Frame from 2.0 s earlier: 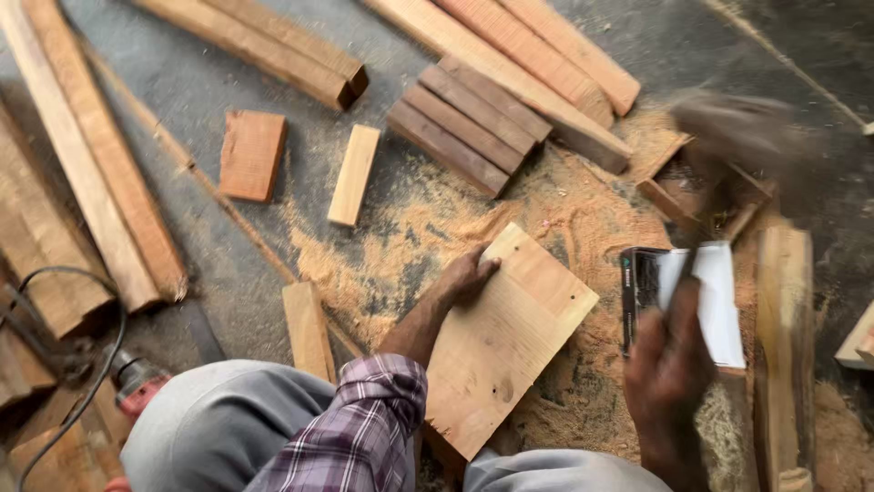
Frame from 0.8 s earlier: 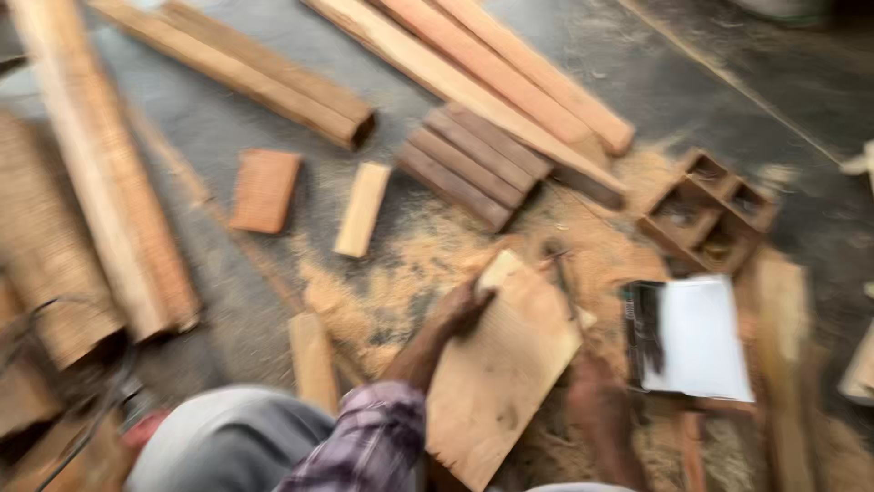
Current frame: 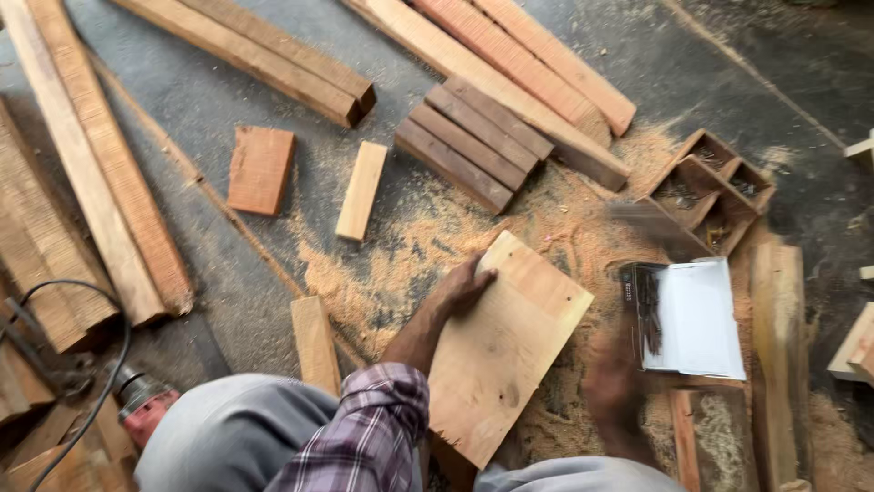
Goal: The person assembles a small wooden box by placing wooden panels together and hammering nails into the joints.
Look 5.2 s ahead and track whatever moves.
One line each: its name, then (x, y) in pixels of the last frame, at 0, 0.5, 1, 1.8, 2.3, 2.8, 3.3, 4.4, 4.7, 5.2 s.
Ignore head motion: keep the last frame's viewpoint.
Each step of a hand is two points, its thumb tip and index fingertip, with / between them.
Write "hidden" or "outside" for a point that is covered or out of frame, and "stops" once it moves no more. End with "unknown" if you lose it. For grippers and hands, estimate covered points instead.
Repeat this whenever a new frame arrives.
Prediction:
claw hammer: (634, 273) (565, 276) (554, 273) (550, 357) (563, 383) (563, 383) (563, 383) (574, 341) (562, 274) (532, 275)
wide pale wooden board: (504, 346) (511, 338) (513, 330) (440, 324) (448, 315) (460, 301) (457, 314) stops
left hand: (493, 272)/(483, 252) (501, 265)/(492, 247) (503, 261)/(494, 240) (438, 257)/(417, 220) (539, 276)/(525, 230) (548, 276)/(534, 231) (543, 285)/(545, 248) (500, 237)/(499, 234) (503, 242)/(503, 238) (501, 245)/(503, 242)
right hand: (591, 338)/(594, 304) (586, 333)/(609, 292) (570, 333)/(573, 302) (552, 402)/(562, 384) (693, 219)/(688, 237) (680, 205)/(694, 188) (600, 279)/(599, 268) (577, 382)/(588, 356) (561, 335)/(576, 298) (541, 324)/(547, 284)

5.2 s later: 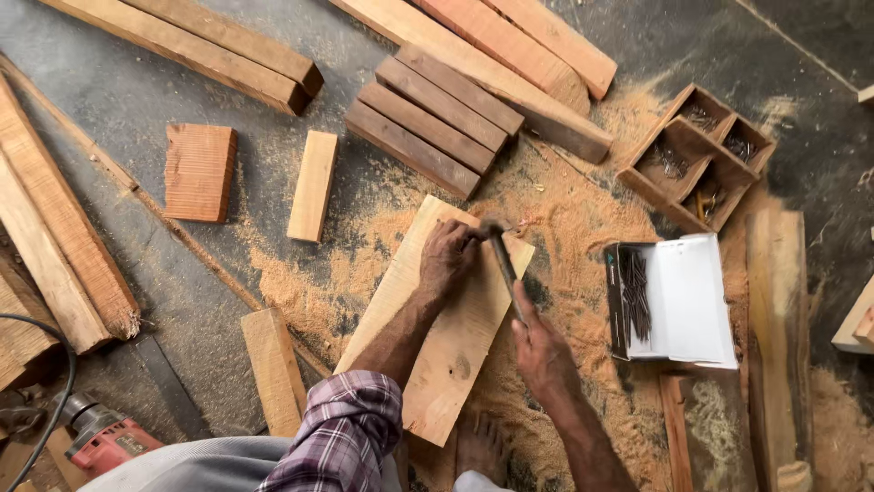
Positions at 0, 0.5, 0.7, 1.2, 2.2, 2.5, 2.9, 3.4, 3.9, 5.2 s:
claw hammer: (508, 273) (521, 268) (588, 232) (558, 278) (513, 274) (521, 293) (529, 269) (554, 369) (565, 409) (565, 409)
wide pale wooden board: (437, 317) (462, 327) (459, 319) (458, 321) (456, 334) (460, 320) (454, 321) (432, 313) (476, 310) (428, 397)
small pale wooden block: (313, 186) (313, 186) (313, 186) (313, 186) (313, 186) (313, 186) (313, 186) (313, 186) (313, 186) (307, 161)
left hand: (477, 238)/(479, 235) (461, 234)/(430, 213) (451, 228)/(418, 218) (450, 240)/(423, 219) (452, 237)/(426, 217) (440, 236)/(412, 221) (434, 235)/(409, 227) (496, 338)/(502, 302) (548, 276)/(523, 294) (319, 212)/(308, 204)
right hand: (519, 325)/(524, 283) (538, 317)/(536, 280) (563, 317)/(580, 279) (548, 323)/(559, 285) (531, 315)/(533, 275) (529, 321)/(533, 282) (536, 317)/(549, 281) (546, 392)/(561, 371) (525, 426)/(557, 388) (553, 349)/(554, 330)

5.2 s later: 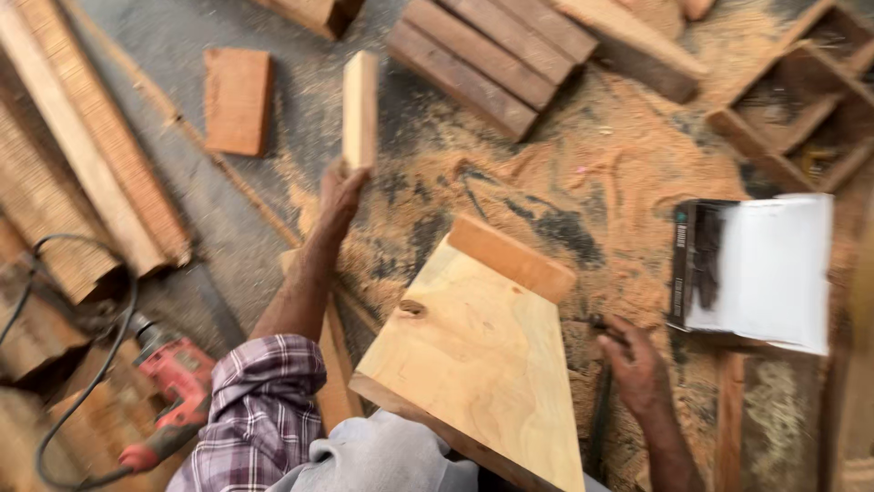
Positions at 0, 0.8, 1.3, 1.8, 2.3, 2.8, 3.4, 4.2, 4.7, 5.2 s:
wide pale wooden board: (471, 358) (471, 358) (471, 358) (471, 358) (471, 358) (471, 358) (483, 338) (503, 270) (499, 297) (491, 289)
small pale wooden block: (359, 112) (506, 269) (512, 284) (506, 273) (504, 274) (504, 285) (586, 252) (596, 308) (592, 323) hidden
left hand: (368, 168)/(358, 158) (450, 243)/(453, 218) (454, 237)/(458, 227) (447, 247)/(449, 226) (446, 248)/(446, 227) (425, 259)/(431, 252) (408, 307)/(420, 265) (536, 185)/(531, 178) (536, 209)/(527, 198) (528, 200)/(520, 191)
right hand: (603, 340)/(607, 318) (559, 317)/(579, 291) (573, 331)/(584, 309) (551, 325)/(573, 295) (549, 323)/(569, 298) (563, 325)/(584, 306) (608, 298)/(624, 286) (586, 322)/(601, 305) (582, 333)/(588, 319) (693, 320)/(687, 317)

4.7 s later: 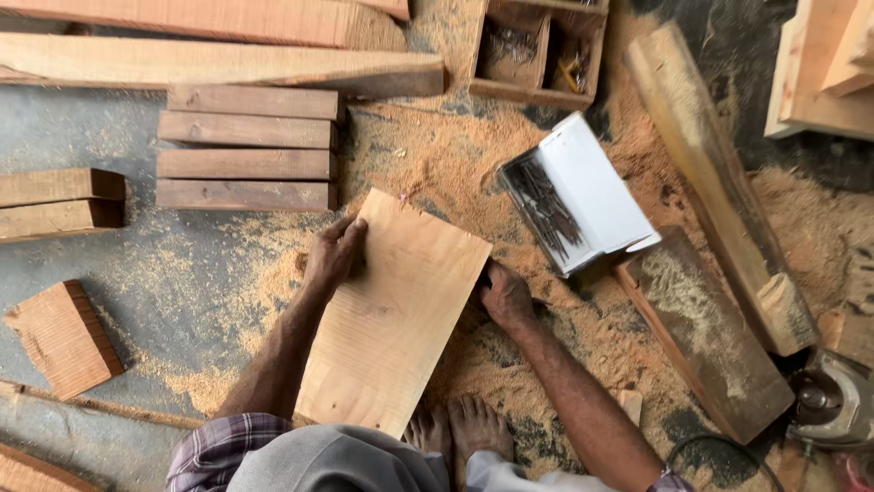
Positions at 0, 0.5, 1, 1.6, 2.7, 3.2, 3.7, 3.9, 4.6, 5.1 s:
claw hammer: (515, 363) (515, 363) (515, 363) hidden (533, 353) (539, 318) (544, 360) (549, 361) (558, 374) (561, 377)
wide pale wooden board: (389, 314) (380, 313) (373, 317) (366, 313) (371, 297) stops
steel nail: hidden hidden hidden (484, 282) (446, 248) (445, 234) hidden hidden hidden hidden
left hand: (361, 225)/(356, 217) (350, 223)/(345, 217) (345, 221)/(343, 217) (334, 221)/(332, 215) (445, 255)/(449, 247) (439, 247)/(442, 236) (548, 201)/(555, 192) (548, 202)/(559, 199) (557, 225)/(546, 227) (544, 208)/(545, 188)
right hand: (486, 285)/(483, 270) (545, 217)/(542, 218) (540, 201)/(546, 200) (490, 283)/(486, 265) (535, 379)/(545, 343) (538, 346)/(544, 313) (552, 390)/(556, 360) (558, 393)/(561, 365) (565, 410)/(567, 383) (562, 408)/(561, 379)

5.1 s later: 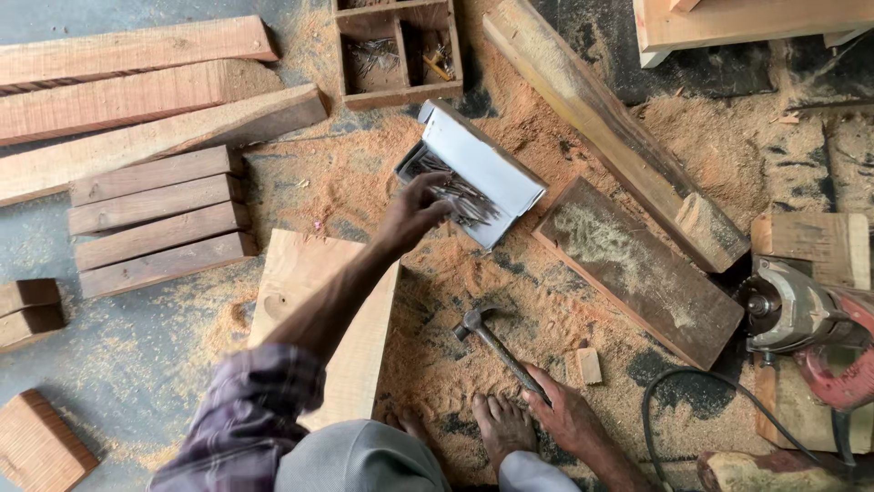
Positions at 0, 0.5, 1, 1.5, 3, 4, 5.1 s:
claw hammer: (511, 362) (501, 356) (500, 349) (446, 292) (398, 281) (440, 275) (409, 265)
steel nail: (448, 193) (365, 269) (361, 262) (363, 266) (364, 274) (358, 264) (358, 264)
left hand: (448, 208)/(448, 190) (355, 272)/(349, 269) (364, 267)/(364, 261) (369, 272)/(366, 261) (368, 275)/(367, 266) (301, 259)/(262, 255) (296, 266)/(262, 263)
right hand: (527, 391)/(524, 364) (519, 390)/(517, 367) (519, 388)/(519, 359) (481, 343)/(470, 299) (447, 311)/(414, 275) (471, 324)/(461, 283) (443, 297)/(429, 258)

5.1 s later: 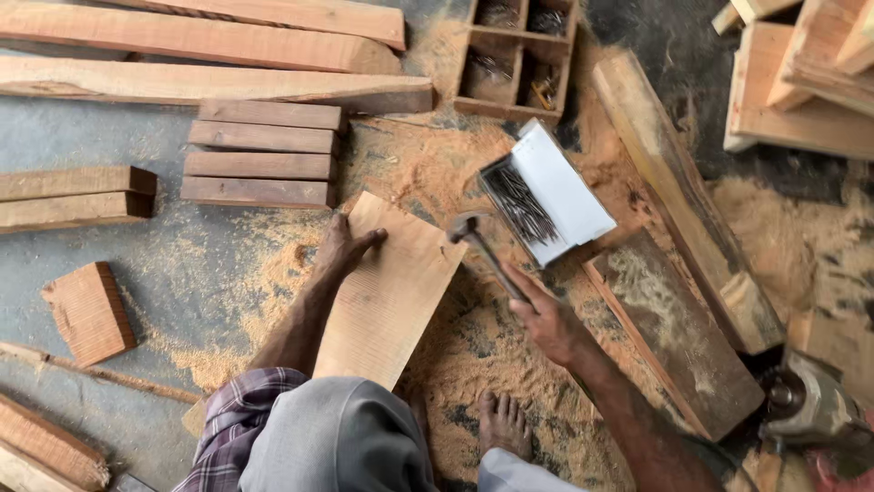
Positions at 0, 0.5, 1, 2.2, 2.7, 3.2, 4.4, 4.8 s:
claw hammer: (494, 264) (523, 256) (516, 242) (585, 305) (629, 291) (502, 314) (491, 258) (557, 303)
wide pale wooden board: (386, 294) (392, 289) (396, 281) (403, 282) (398, 287) (392, 297) (394, 286) (387, 291)
left hand: (385, 233)/(352, 222) (392, 229)/(359, 213) (392, 227)/(357, 210) (401, 223)/(364, 199) (402, 229)/(359, 204) (396, 234)/(362, 217) (402, 241)/(361, 212) (397, 240)/(354, 209)
right hand: (517, 303)/(513, 264) (540, 311)/(542, 265) (538, 304)/(527, 263) (552, 303)/(546, 266) (601, 351)/(615, 327) (506, 344)/(512, 311) (511, 323)/(508, 280) (561, 343)/(573, 312)

